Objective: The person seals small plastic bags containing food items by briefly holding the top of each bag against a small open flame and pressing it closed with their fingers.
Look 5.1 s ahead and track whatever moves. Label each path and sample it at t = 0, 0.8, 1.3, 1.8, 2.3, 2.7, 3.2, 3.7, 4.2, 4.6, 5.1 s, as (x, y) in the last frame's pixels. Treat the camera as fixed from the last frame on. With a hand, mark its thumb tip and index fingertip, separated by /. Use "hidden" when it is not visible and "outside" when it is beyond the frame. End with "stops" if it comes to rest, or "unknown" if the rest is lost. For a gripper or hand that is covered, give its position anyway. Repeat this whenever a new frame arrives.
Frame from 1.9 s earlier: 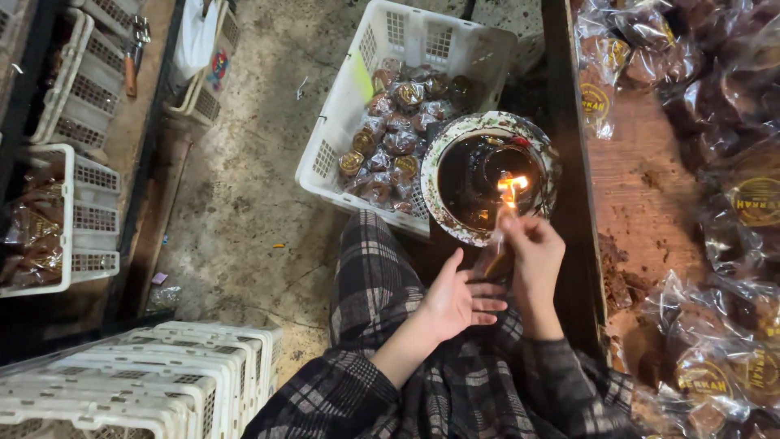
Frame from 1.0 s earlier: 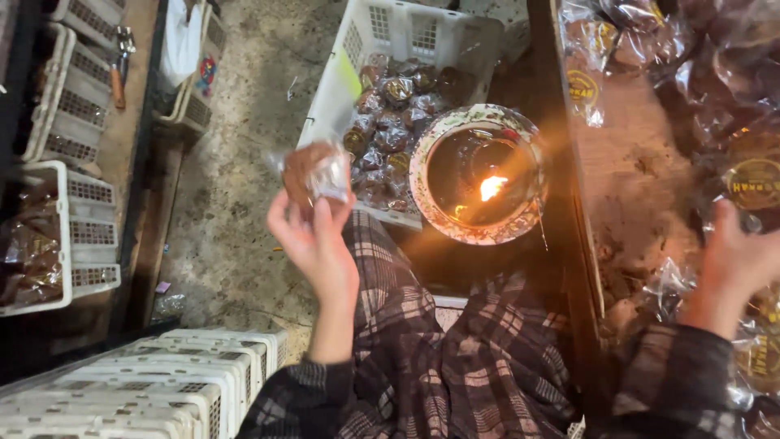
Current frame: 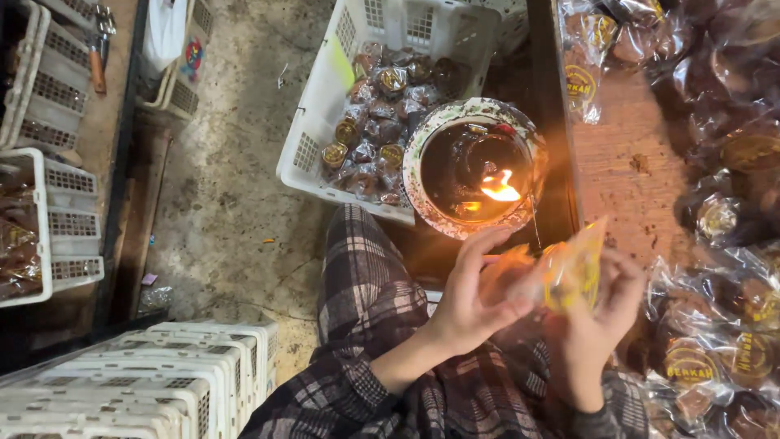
clear bag of brown food with yellow logo: (573, 274) (558, 266) (458, 246) (479, 246) (483, 249) (485, 245) (517, 253) (503, 240) (527, 241) (523, 232) (510, 238)
small clear bag of brown food: (512, 276) (614, 176) stops
left hand: (528, 306)/(508, 235) (565, 309)/(575, 258) (475, 258)/(487, 245) (492, 270)/(495, 248) (470, 259)/(489, 243) (492, 271)/(472, 215) (498, 280)/(493, 221) (492, 268)/(502, 226) (522, 297)/(531, 250) (510, 284)/(520, 246) (525, 299)/(542, 259)
right hand: (563, 283)/(599, 257) (549, 295)/(592, 257) (493, 301)/(521, 269) (514, 310)/(549, 266) (542, 307)/(543, 262) (505, 308)/(537, 258) (526, 293)/(547, 254) (505, 311)/(536, 244) (510, 286)/(547, 260) (511, 302)/(532, 255) (522, 292)/(558, 247)

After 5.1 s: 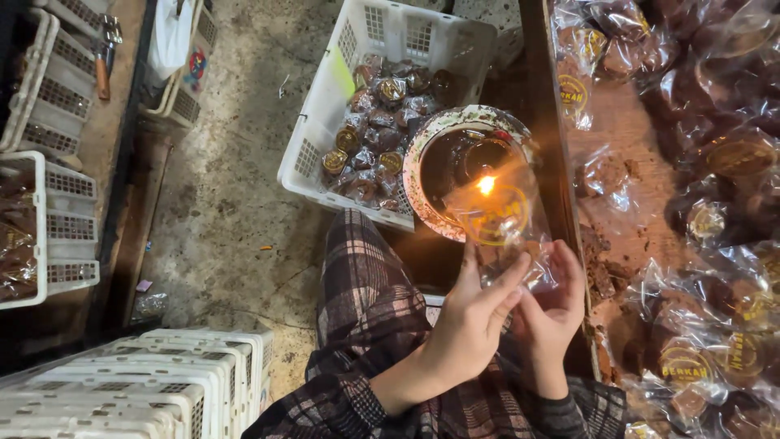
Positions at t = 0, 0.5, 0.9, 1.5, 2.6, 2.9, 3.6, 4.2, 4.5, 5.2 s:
clear bag of brown food with yellow logo: (505, 229) (526, 254) (496, 263) (480, 268) (495, 271) (502, 272) (479, 273) (475, 274) (465, 279) (460, 292)
left hand: (519, 295)/(535, 255) (495, 302)/(481, 239) (478, 261)/(480, 232) (468, 263)/(478, 227) (481, 283)/(490, 251) (474, 273)/(493, 244) (478, 274)/(479, 252) (470, 263)/(487, 249) (459, 252)/(467, 235) (458, 246)/(461, 255)
right hand: (516, 291)/(551, 247) (517, 286)/(572, 255) (500, 308)/(537, 250) (508, 297)/(518, 267) (517, 279)/(516, 248) (520, 281)/(529, 245) (486, 292)/(477, 259) (509, 288)/(528, 240) (467, 298)/(470, 263) (479, 264)/(500, 255)

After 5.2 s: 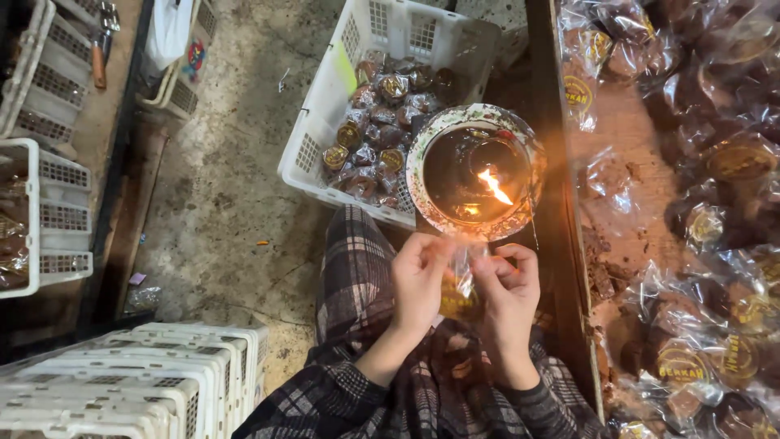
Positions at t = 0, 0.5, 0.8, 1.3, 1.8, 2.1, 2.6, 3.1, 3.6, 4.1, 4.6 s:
clear bag of brown food with yellow logo: (459, 287) (467, 285) (476, 285) (479, 290) (477, 271) (457, 283) (467, 260) (481, 251) (483, 272) (339, 146) hidden
small clear bag of brown food: (608, 178) (608, 178) (608, 178) (608, 178) (608, 178) (608, 178) (608, 178) (608, 178) (608, 178) (608, 178) (604, 198)
left hand: (459, 241)/(462, 250) (468, 270)/(466, 263) (476, 287)/(466, 261) (470, 282)/(465, 278) (465, 267)/(465, 267) (449, 251)/(458, 262) (428, 222)/(430, 222) (455, 241)/(471, 260) (482, 292)/(470, 263) (344, 198)/(319, 170) (445, 272)/(433, 235)
right hand: (479, 259)/(500, 251) (483, 279)/(497, 247) (497, 283)/(503, 278) (530, 280)/(536, 269) (495, 272)/(490, 268) (480, 258)/(479, 249) (471, 237)/(475, 245) (483, 231)/(489, 243) (492, 259)/(513, 231) (632, 205)/(678, 180) (608, 220)/(617, 216)

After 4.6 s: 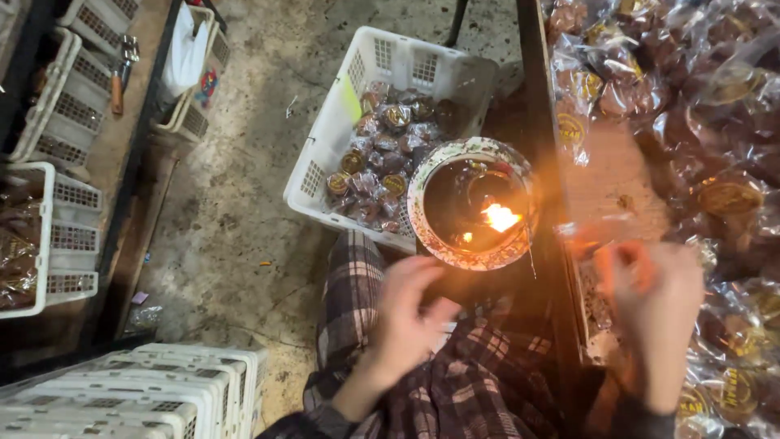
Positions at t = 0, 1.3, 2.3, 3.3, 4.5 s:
small clear bag of brown food: (603, 238) (461, 339) (469, 316) (464, 327) (473, 298)
left hand: (447, 306)/(435, 269) (467, 320)/(464, 317) (459, 300)/(466, 300) (476, 308)/(456, 320) (471, 276)/(471, 274)
right hand: (608, 258)/(617, 254) (480, 347)/(482, 324) (493, 309)/(487, 302) (469, 315)/(466, 309) (471, 274)/(484, 283)

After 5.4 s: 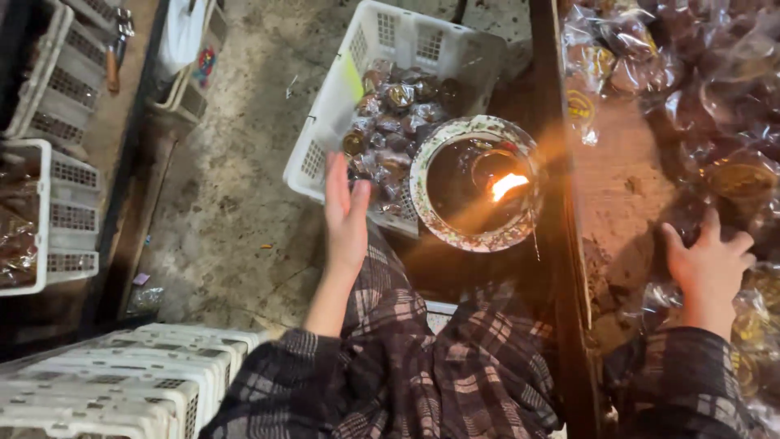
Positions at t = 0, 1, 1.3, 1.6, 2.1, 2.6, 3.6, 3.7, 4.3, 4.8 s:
clear bag of brown food with yellow logo: hidden (731, 275) (500, 282) (475, 293) (465, 296) (466, 296) (471, 272) (476, 280) (451, 255) (450, 230)
clear bag of brown food with yellow logo: (692, 232) (602, 207) stops
left hand: (364, 187)/(343, 156) (492, 302)/(499, 294) (506, 304)/(503, 265) (466, 278)/(470, 255) (459, 279)/(460, 271) (458, 269)/(459, 276) (448, 251)/(476, 269) (467, 262)/(473, 253) (458, 276)/(427, 213) (444, 252)/(430, 192)
right hand: (666, 227)/(716, 209) (720, 280)/(762, 290) (538, 293)/(545, 292) (544, 297)/(581, 261) (493, 295)/(486, 288) (498, 279)/(516, 263) (489, 230)/(484, 255) (490, 252)/(477, 266) (590, 219)/(612, 209) (467, 268)/(504, 212)

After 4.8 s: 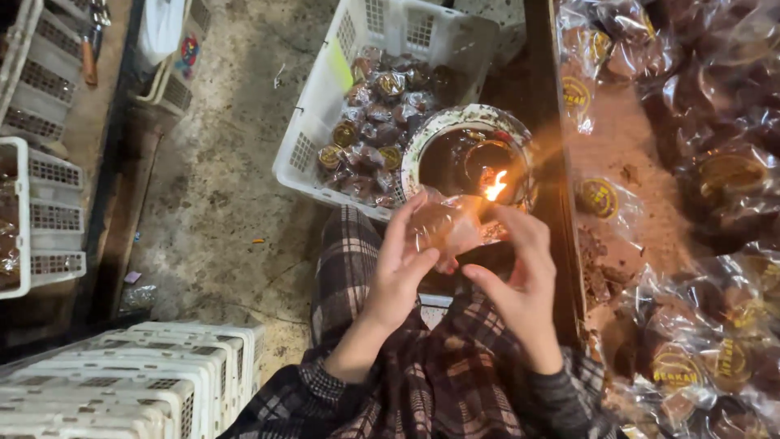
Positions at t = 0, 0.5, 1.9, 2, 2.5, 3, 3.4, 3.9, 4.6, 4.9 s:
clear bag of brown food with yellow logo: (441, 229) (440, 256) (486, 246) (489, 236) (469, 266) (480, 261) (367, 175) hidden hidden hidden
clear bag of brown food with yellow logo: (600, 199) (600, 199) (600, 199) (600, 199) (600, 199) (600, 199) (600, 199) (605, 192) (500, 274) (473, 295)
left hand: (436, 251)/(421, 190) (432, 260)/(431, 218) (429, 267)/(438, 265) (439, 276)/(450, 277) (452, 243)/(470, 252) (469, 282)/(478, 252) (364, 191)/(353, 163) (391, 222)/(383, 198) (504, 287)/(492, 252) (464, 261)/(471, 254)
right hand: (459, 267)/(496, 210) (450, 291)/(455, 285) (494, 225)/(499, 229) (496, 210)/(502, 216) (463, 255)/(474, 259) (477, 242)/(502, 238) (600, 208)/(633, 183) (575, 209)/(631, 179) (544, 266)/(524, 251) (514, 288)/(502, 279)

